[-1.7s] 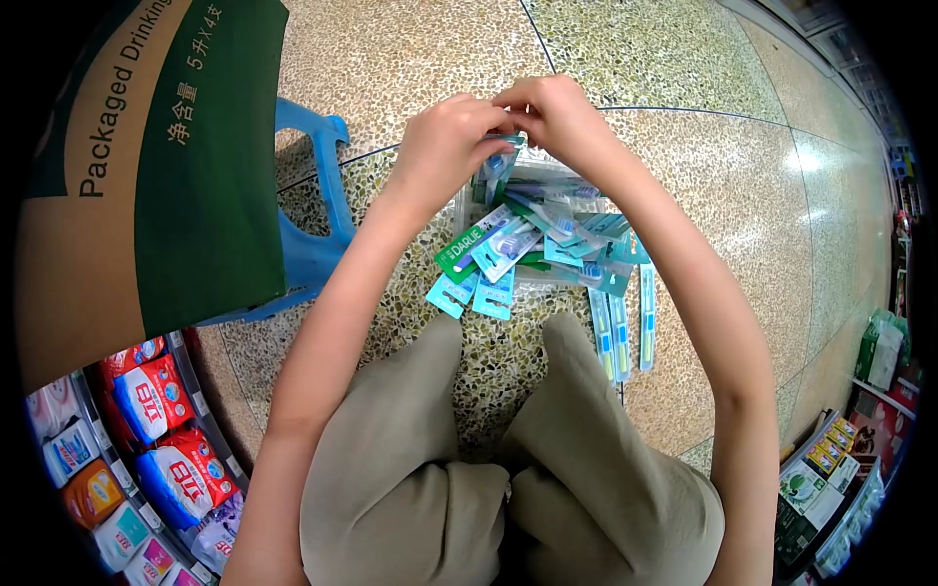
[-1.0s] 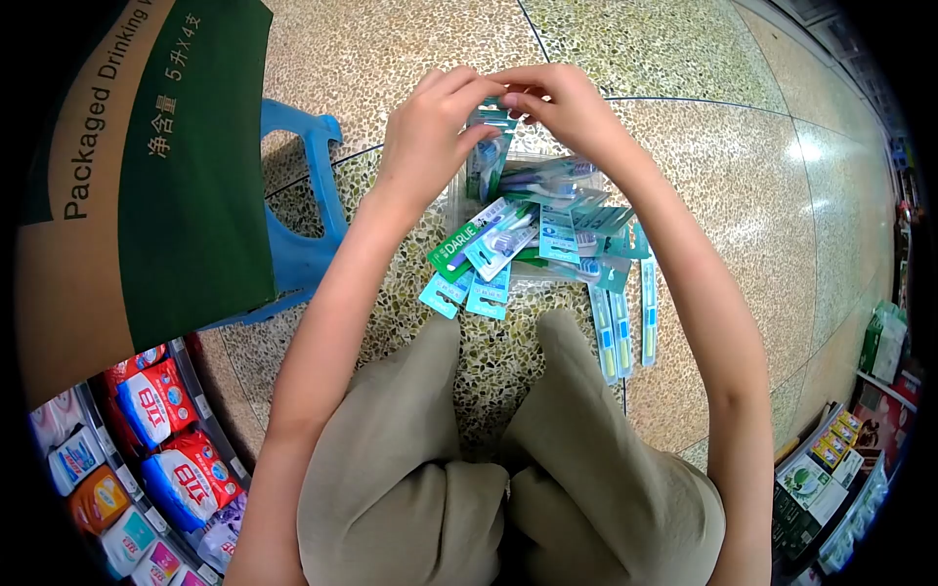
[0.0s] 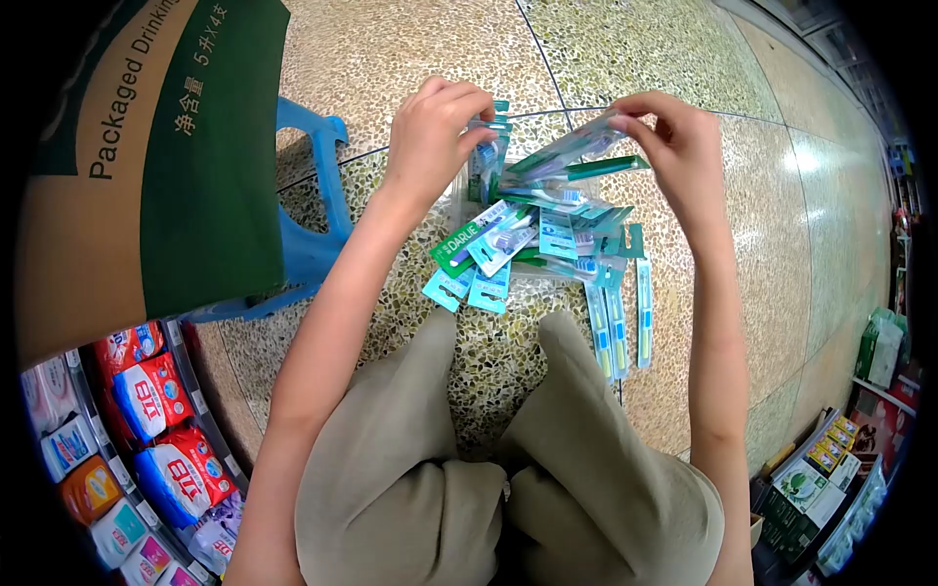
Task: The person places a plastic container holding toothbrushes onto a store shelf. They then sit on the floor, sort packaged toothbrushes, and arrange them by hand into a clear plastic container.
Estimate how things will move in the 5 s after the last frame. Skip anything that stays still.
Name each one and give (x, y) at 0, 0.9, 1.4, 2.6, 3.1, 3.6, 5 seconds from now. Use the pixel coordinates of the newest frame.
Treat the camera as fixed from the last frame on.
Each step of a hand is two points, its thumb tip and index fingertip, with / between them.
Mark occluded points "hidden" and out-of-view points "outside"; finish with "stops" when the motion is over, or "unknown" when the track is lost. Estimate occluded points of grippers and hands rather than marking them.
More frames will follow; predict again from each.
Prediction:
pink Darlie toothbrush pack: (561, 152) (559, 160) (560, 150) (518, 154) (528, 154) stops
left hand: (487, 134)/(480, 116) (479, 153)/(473, 142) (477, 221)/(482, 213) (481, 139)/(486, 126) (431, 184)/(449, 143) (474, 253)/(466, 162) (546, 318)/(581, 250)
right hand: (616, 119)/(617, 111) (606, 125)/(605, 112) (606, 102)/(604, 91) (524, 117)/(524, 110) (655, 164)/(663, 133) (591, 265)/(613, 182) (610, 280)/(627, 190)

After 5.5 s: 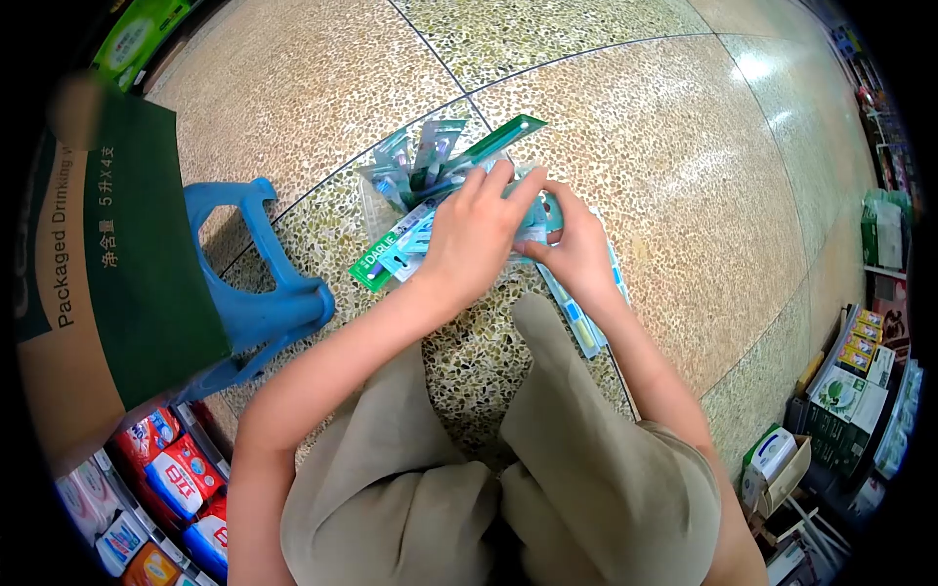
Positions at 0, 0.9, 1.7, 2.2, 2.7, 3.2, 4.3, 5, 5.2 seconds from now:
bunch of light blue toothbrush packs: (586, 311) (589, 273) (577, 276) (574, 279) (577, 217) (521, 123) (515, 110) stops
left hand: (515, 213)/(535, 176) (535, 285)/(569, 251) (535, 312)/(562, 282) (532, 317)/(560, 285) (527, 297)/(550, 266) (468, 230)/(482, 191) (490, 221)/(500, 174) (505, 217)/(526, 183) (503, 219)/(525, 186)
right hand: (519, 247)/(541, 184) (571, 295)/(608, 252) (560, 314)/(591, 262) (567, 315)/(579, 253) (566, 260)/(575, 195) (523, 158)/(512, 98) (561, 177)/(559, 167) (519, 235)/(540, 211) (522, 239)/(540, 210)

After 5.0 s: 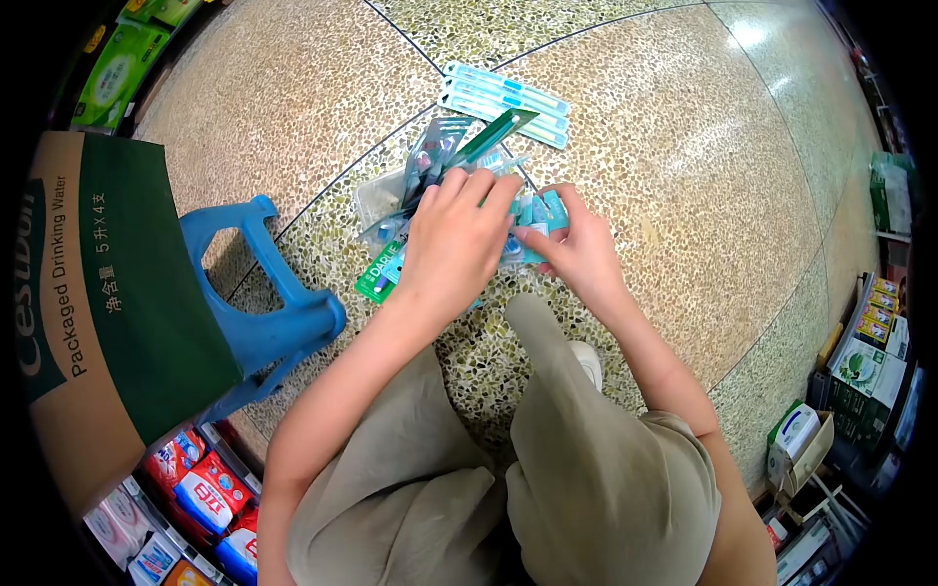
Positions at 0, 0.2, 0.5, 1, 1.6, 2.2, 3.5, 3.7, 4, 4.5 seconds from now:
bunch of teal toothbrush packs: (516, 231) (520, 231) (522, 225) (577, 212) (644, 242) (606, 251) (569, 265) stops
left hand: (502, 219)/(520, 182) (500, 221)/(519, 184) (496, 220)/(515, 183) (505, 229)/(525, 180) (478, 240)/(491, 202) (482, 236)/(490, 204) (513, 281)/(511, 254) (503, 273)/(503, 256) (502, 274)/(497, 267) (495, 268)/(493, 260)
right hand: (520, 235)/(540, 206) (523, 237)/(540, 205) (535, 224)/(548, 198) (616, 200)/(621, 177) (668, 218)/(659, 211) (586, 194)/(594, 197) (547, 208)/(519, 226) (547, 227)/(517, 221) (523, 265)/(499, 224) (517, 266)/(504, 213)

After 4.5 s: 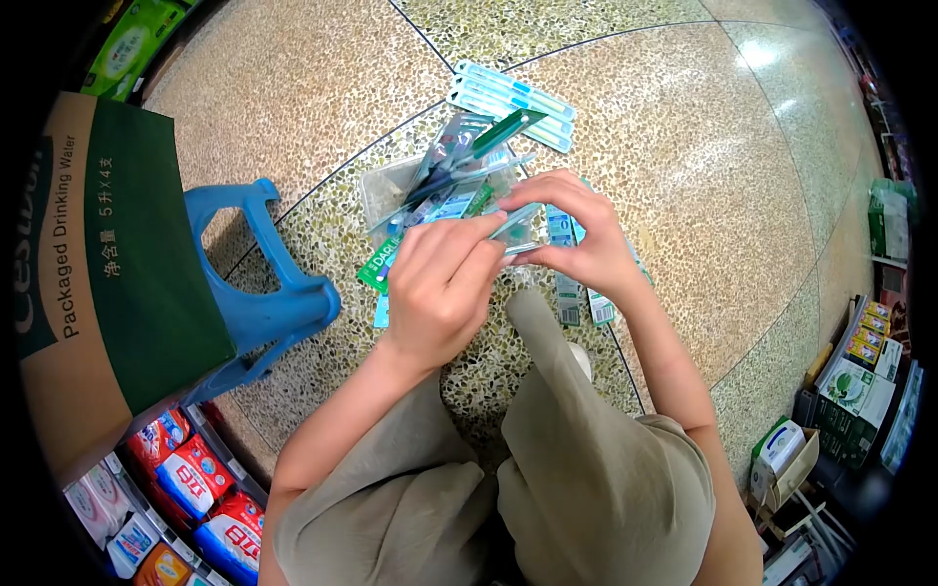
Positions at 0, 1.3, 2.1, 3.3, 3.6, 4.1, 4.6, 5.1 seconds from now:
small bunch of teal toothbrush packs: (509, 230) (608, 240) (552, 292) stops
pair of purple Darlie toothbrush packs: (453, 207) (453, 207) (416, 242) (415, 259) (347, 315) (582, 253) (548, 271) (548, 271)
left hand: (498, 259)/(497, 250) (426, 249)/(422, 217) (385, 324)/(391, 281) (443, 323)/(419, 275) (443, 324)/(416, 277) (430, 316)/(418, 282) (418, 312)/(399, 274) (426, 312)/(404, 274)
right hand: (518, 259)/(510, 206) (595, 209)/(609, 172) (444, 301)/(421, 284) (495, 276)/(468, 269) (622, 218)/(601, 196) (608, 185)/(619, 186) (594, 174)/(596, 148) (521, 174)/(527, 117)

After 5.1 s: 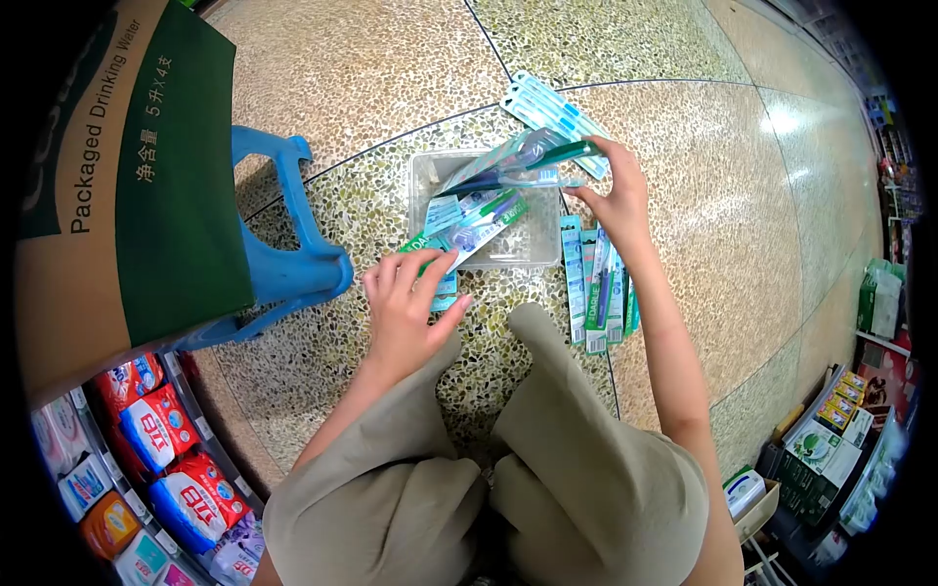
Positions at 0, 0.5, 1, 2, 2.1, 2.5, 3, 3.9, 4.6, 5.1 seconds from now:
bunch of green Darlie toothbrush packs: (535, 164) (533, 181) (557, 182) (619, 276) (617, 276) (593, 281) stops
clear and teal Darlie toothbrush pack: (495, 158) (495, 158) (495, 158) (495, 158) (495, 158) (495, 158) (472, 153) (456, 146) (470, 152) (468, 149)
pink Darlie toothbrush pack: hidden hidden hidden (510, 165) (510, 165) (510, 165) (510, 165) hidden (427, 158) (440, 151)
blue Darlie toothbrush pack: hidden (434, 221) (434, 221) (434, 221) (434, 221) (434, 221) (434, 221) (497, 180) stops
left hand: (462, 299)/(451, 257) (461, 297)/(454, 257) (458, 295)/(455, 257) (471, 304)/(469, 262) (465, 305)/(453, 258) (429, 303)/(450, 261) (446, 307)/(463, 273) (547, 213)/(532, 180) (417, 133)/(412, 113) (447, 110)/(450, 91)
right hand: (569, 190)/(588, 140) (561, 209)/(558, 187) (610, 193)/(620, 180) (632, 231)/(631, 219) (631, 222)/(628, 202) (568, 181)/(580, 125) (489, 141)/(494, 121) (456, 126)/(455, 109) (480, 120)/(478, 109) (477, 117)/(482, 85)

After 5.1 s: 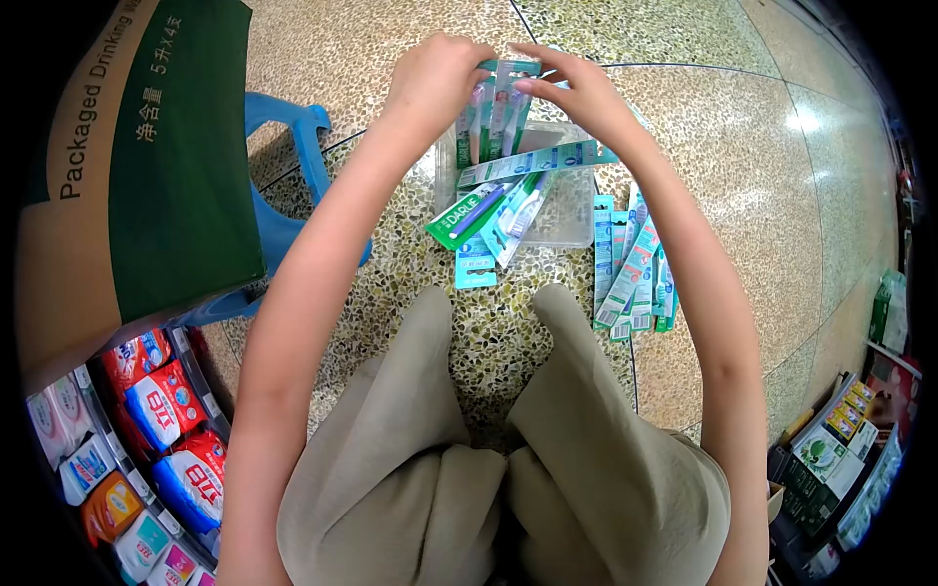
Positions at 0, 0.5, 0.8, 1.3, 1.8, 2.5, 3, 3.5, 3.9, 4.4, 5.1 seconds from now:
blue Darlie toothbrush pack: (533, 161) (535, 160) (534, 160) (618, 133) (591, 109) (538, 124) stops
purple Darlie toothbrush pack: (517, 215) (517, 215) (517, 215) (517, 215) (517, 215) (517, 215) (517, 215) (506, 216) (535, 209) (665, 205) (651, 246)
left hand: (481, 75)/(484, 56) (472, 76)/(479, 37) (478, 95)/(492, 57) (475, 107)/(491, 68) (468, 109)/(489, 59) (486, 116)/(523, 60) (485, 108)/(518, 54) (436, 110)/(438, 53) (439, 119)/(439, 65) (479, 237)/(465, 183) (452, 255)/(450, 198)
right hand: (513, 83)/(517, 52) (615, 172)/(599, 133) (614, 154)/(606, 140) (688, 94)/(684, 86) (643, 77)/(641, 64) (541, 75)/(540, 67) (571, 70)/(578, 45) (527, 243)/(501, 207) (540, 221)/(543, 188) (669, 176)/(681, 177) (535, 249)/(532, 182)

